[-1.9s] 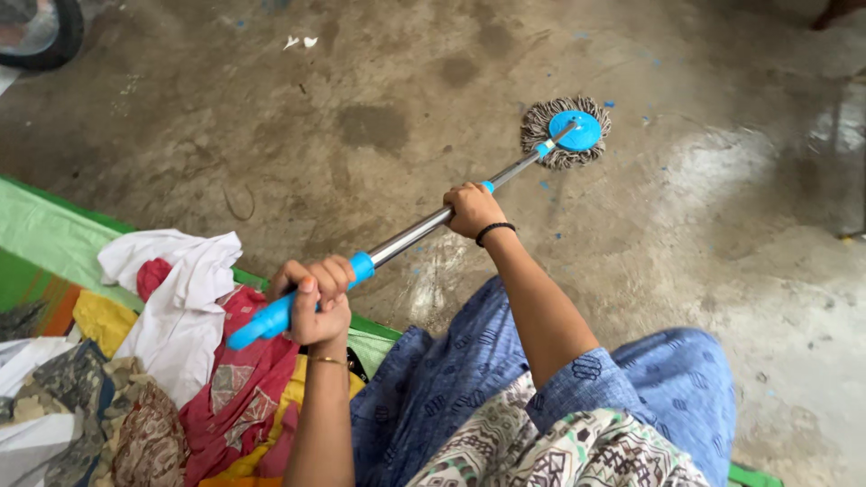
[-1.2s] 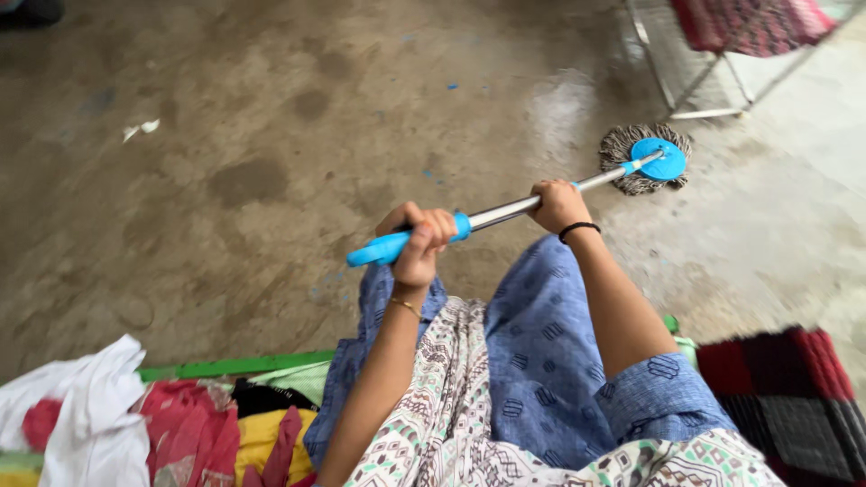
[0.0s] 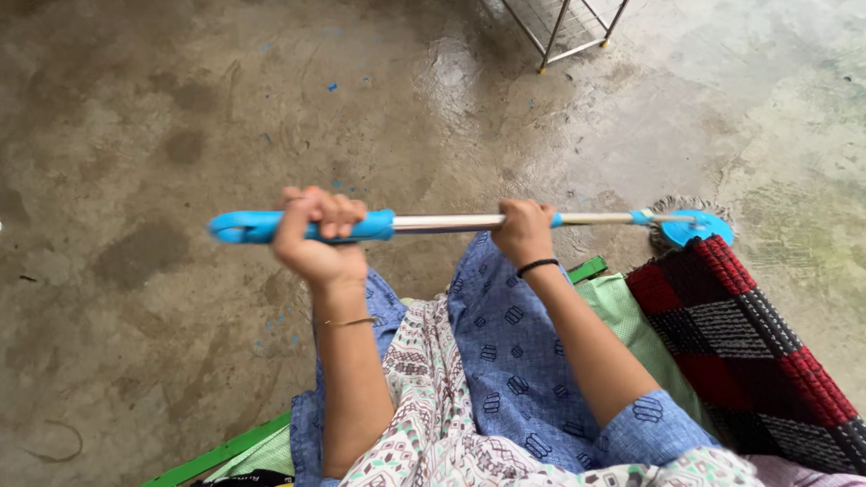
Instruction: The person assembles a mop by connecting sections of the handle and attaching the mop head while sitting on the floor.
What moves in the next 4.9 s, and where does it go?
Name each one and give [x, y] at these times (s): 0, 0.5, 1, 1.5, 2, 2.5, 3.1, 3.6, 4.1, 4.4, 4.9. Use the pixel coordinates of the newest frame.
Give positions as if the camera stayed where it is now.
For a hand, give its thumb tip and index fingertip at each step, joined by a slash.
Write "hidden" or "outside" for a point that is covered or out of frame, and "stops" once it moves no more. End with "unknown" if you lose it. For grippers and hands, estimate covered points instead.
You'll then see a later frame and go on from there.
blue and steel spin mop: [556, 219] [373, 206] [315, 213] [320, 235] [381, 208] [485, 220] [585, 153] [545, 205] [524, 186] [580, 165] [667, 125]
left hand: [307, 200]/[306, 220] [11, 370]/[36, 383] outside [11, 483]/[33, 486] outside/[23, 484] [308, 328]/[301, 329] [484, 210]/[465, 215] [428, 264]/[415, 279] [263, 263]/[251, 266] [441, 271]/[430, 250] [578, 229]/[591, 224]
right hand: [498, 222]/[501, 223] [326, 241]/[331, 234] [290, 254]/[290, 248] [350, 224]/[345, 218] [415, 202]/[410, 195] [505, 215]/[501, 212] [562, 165]/[554, 164] [544, 191]/[545, 197] [471, 199]/[478, 218] [538, 190]/[537, 200] [611, 179]/[599, 182]

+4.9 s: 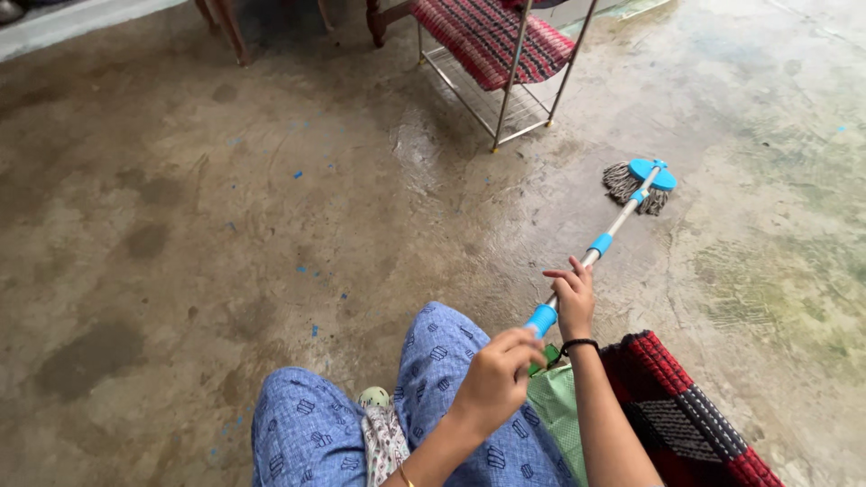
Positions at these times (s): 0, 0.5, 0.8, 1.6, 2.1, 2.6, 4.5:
blue and steel spin mop: [601, 245] [581, 250] [511, 268] [546, 227] [564, 231] [501, 270] [472, 264]
left hand: [524, 365]/[535, 361] [469, 375]/[469, 385] [334, 425]/[306, 459] [455, 376]/[453, 380] [479, 349]/[473, 355] [323, 421]/[304, 444] [160, 358]/[172, 356]
right hand: [558, 283]/[547, 284] [518, 269]/[503, 271] [419, 298]/[419, 303] [516, 244]/[508, 244] [522, 272]/[518, 266] [468, 271]/[462, 277] [433, 260]/[422, 264]

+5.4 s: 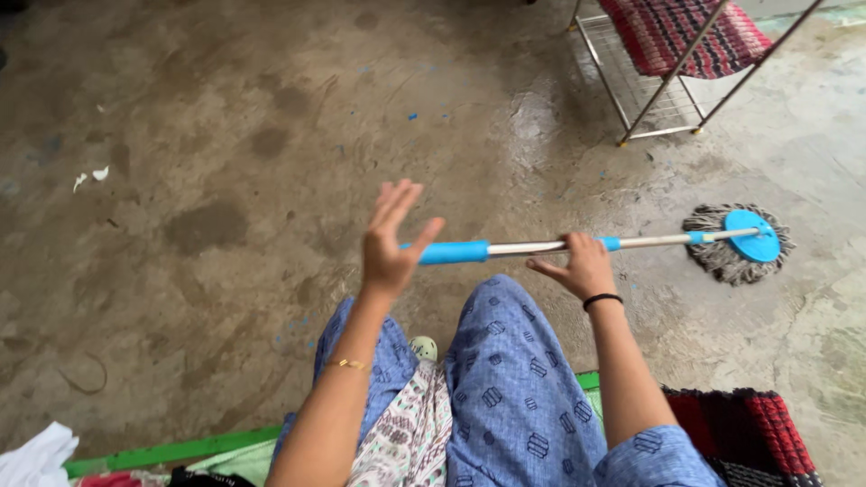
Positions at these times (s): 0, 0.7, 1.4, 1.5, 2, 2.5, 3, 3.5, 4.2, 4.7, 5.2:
blue and steel spin mop: [609, 243] [594, 275] [466, 280] [477, 278] [583, 256] [656, 306] [577, 320] [645, 272] [670, 303] [510, 281] [395, 252]
left hand: [438, 226]/[417, 191] [425, 305]/[423, 306] [221, 288]/[212, 285] [243, 284]/[232, 278] [384, 233]/[383, 230] [454, 273]/[452, 272] [305, 317]/[295, 328] [429, 248]/[428, 251] [463, 308]/[464, 302] [248, 262]/[258, 249] [232, 209]/[232, 214]
right hand: [534, 261]/[561, 247] [508, 285]/[515, 285] [343, 282]/[356, 275] [359, 279]/[370, 272] [480, 243]/[485, 236] [545, 287]/[549, 282] [442, 318]/[462, 315] [530, 265]/[545, 265] [598, 308]/[603, 306] [512, 297]/[515, 288] [408, 265]/[413, 261]

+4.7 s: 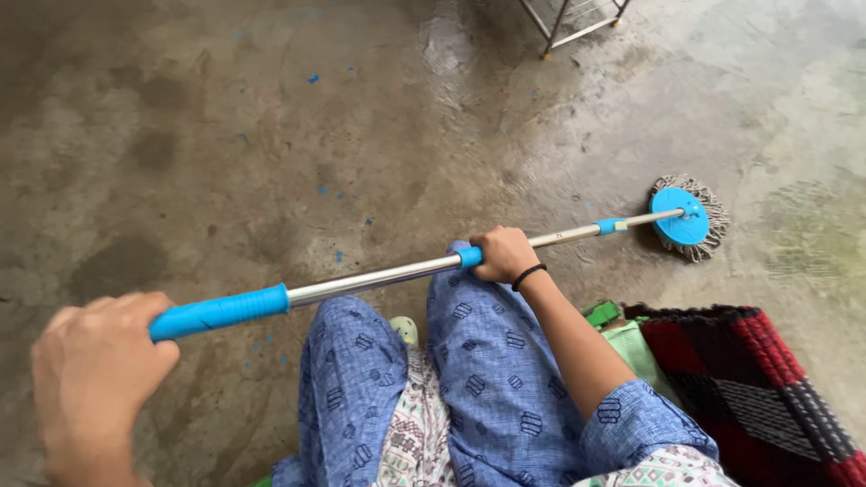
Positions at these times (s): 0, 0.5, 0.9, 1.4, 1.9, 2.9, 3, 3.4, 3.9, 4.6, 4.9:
blue and steel spin mop: [470, 257] [333, 266] [429, 236] [563, 245] [360, 265] [342, 316] [344, 315] [355, 296] [361, 261] [401, 170] [362, 205]
left hand: [154, 339]/[162, 318] [103, 285]/[104, 292] [272, 206]/[277, 215] [443, 185]/[443, 188] [192, 317]/[180, 319] [278, 448]/[255, 450] [292, 450]/[270, 454] [349, 443]/[330, 421] [368, 370]/[356, 373] [440, 215]/[436, 226] [408, 256]/[406, 268]
right hand: [476, 267]/[477, 256] [355, 272]/[359, 264] [438, 247]/[442, 240] [550, 249]/[558, 247] [375, 275]/[373, 264] [353, 297]/[349, 290] [353, 296]/[348, 289] [363, 290]/[347, 275] [369, 276]/[373, 269] [418, 327]/[425, 258] [403, 379]/[398, 300]

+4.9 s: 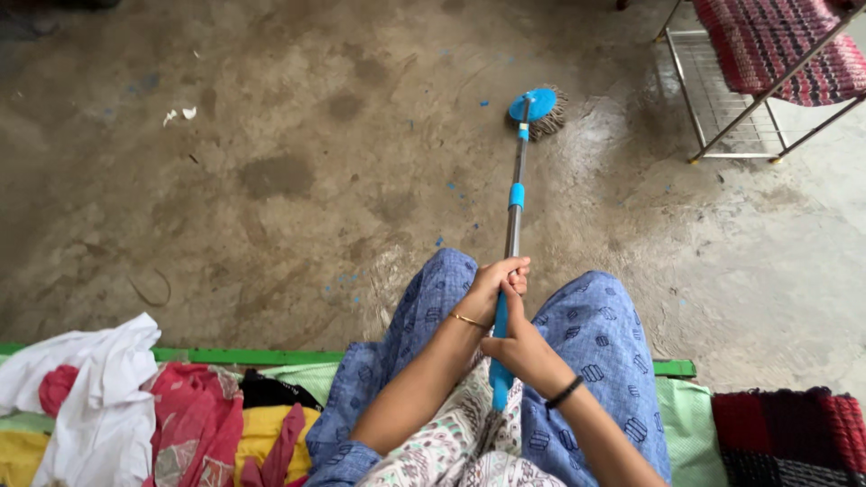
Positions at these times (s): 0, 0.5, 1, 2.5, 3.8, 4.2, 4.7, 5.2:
blue and steel spin mop: [517, 196] [484, 191] [504, 175] [512, 176] [431, 176] [369, 243] [373, 257] [438, 263]
left hand: [525, 258]/[519, 267] [502, 248]/[492, 264] [516, 254]/[523, 258] [537, 230]/[539, 239] [387, 221]/[385, 228] [222, 276]/[222, 296] [245, 270]/[251, 282] [442, 325]/[424, 326]
right hand: [486, 341]/[511, 280] [474, 351]/[463, 335] [503, 303]/[503, 278] [534, 316]/[545, 270] [522, 276]/[534, 260] [524, 265]/[541, 247] [497, 280]/[507, 255] [387, 452]/[435, 359]

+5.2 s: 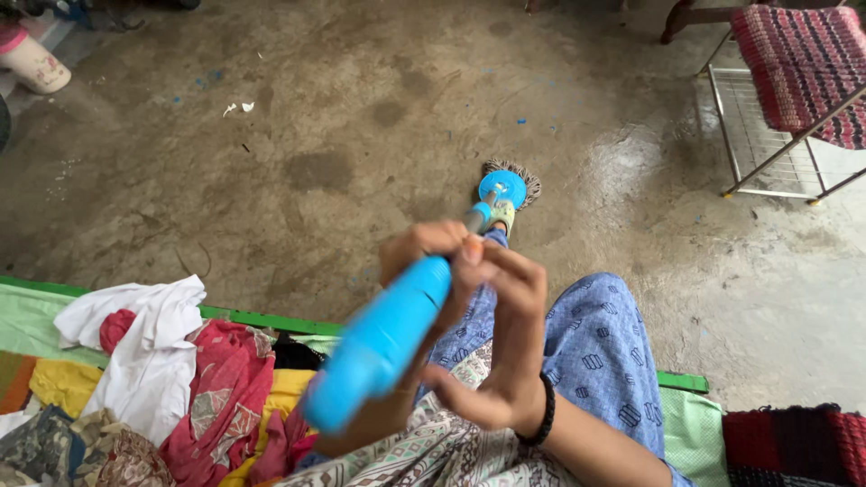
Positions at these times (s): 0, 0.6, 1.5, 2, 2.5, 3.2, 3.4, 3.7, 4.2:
blue and steel spin mop: [480, 214] [516, 197] [521, 153] [557, 158] [535, 153] [534, 97] [532, 109] [523, 145] [518, 188]
left hand: [479, 268]/[462, 271] [542, 255]/[534, 262] [522, 226]/[530, 218] [637, 253]/[618, 237] [593, 249]/[567, 241] [562, 223]/[549, 165] [555, 222]/[540, 168] [520, 199]/[535, 201] [524, 218]/[520, 211]
right hand: [424, 369]/[480, 277] [492, 279]/[516, 295] [502, 246]/[510, 246] [650, 252]/[665, 268] [580, 305]/[592, 319] [556, 159]/[559, 168] [545, 176]/[551, 184] [531, 240]/[541, 246] [468, 323]/[503, 339]

